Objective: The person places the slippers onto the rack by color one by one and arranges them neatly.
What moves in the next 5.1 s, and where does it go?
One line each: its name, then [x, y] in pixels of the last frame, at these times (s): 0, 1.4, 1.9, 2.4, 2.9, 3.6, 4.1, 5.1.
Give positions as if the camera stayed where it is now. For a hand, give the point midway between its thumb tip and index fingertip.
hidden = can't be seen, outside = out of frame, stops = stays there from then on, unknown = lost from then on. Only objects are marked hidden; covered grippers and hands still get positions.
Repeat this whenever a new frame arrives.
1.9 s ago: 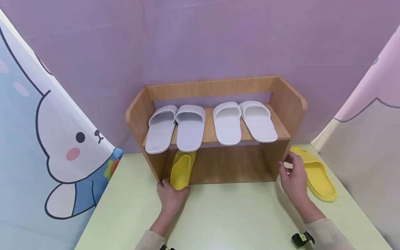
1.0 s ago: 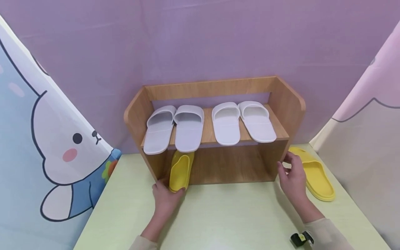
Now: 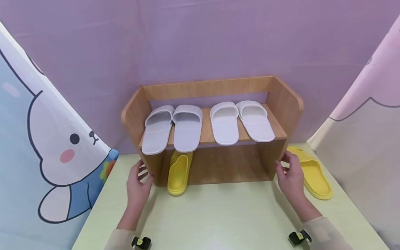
yellow slipper: [310, 172] [307, 169] [307, 169] [306, 169] [306, 166] [308, 150] [312, 141] [320, 134]
right hand: [279, 158] [310, 169] [316, 175] [313, 176] [312, 174] [310, 164] [312, 156] [317, 151]

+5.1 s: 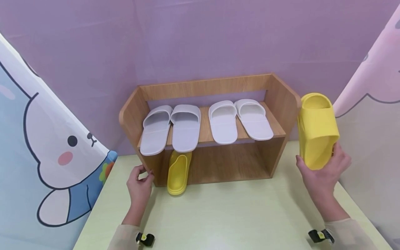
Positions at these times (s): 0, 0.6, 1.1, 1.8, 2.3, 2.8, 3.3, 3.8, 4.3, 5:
yellow slipper: [318, 131] [322, 131] [309, 135] [290, 139] [271, 143] [256, 147] [241, 155] [228, 164] [221, 172] [218, 177]
right hand: [315, 149] [317, 150] [307, 153] [292, 158] [279, 161] [269, 165] [257, 171] [247, 178] [239, 182] [235, 186]

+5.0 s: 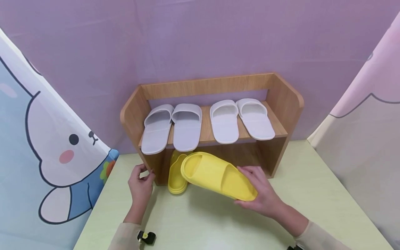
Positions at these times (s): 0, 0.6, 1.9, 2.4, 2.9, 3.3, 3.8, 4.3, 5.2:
yellow slipper: [219, 176] [216, 170] [211, 160] [209, 159] [208, 163] [205, 166] [202, 168] [200, 166] [199, 166]
right hand: [236, 185] [230, 179] [218, 170] [214, 170] [213, 177] [206, 180] [202, 183] stops

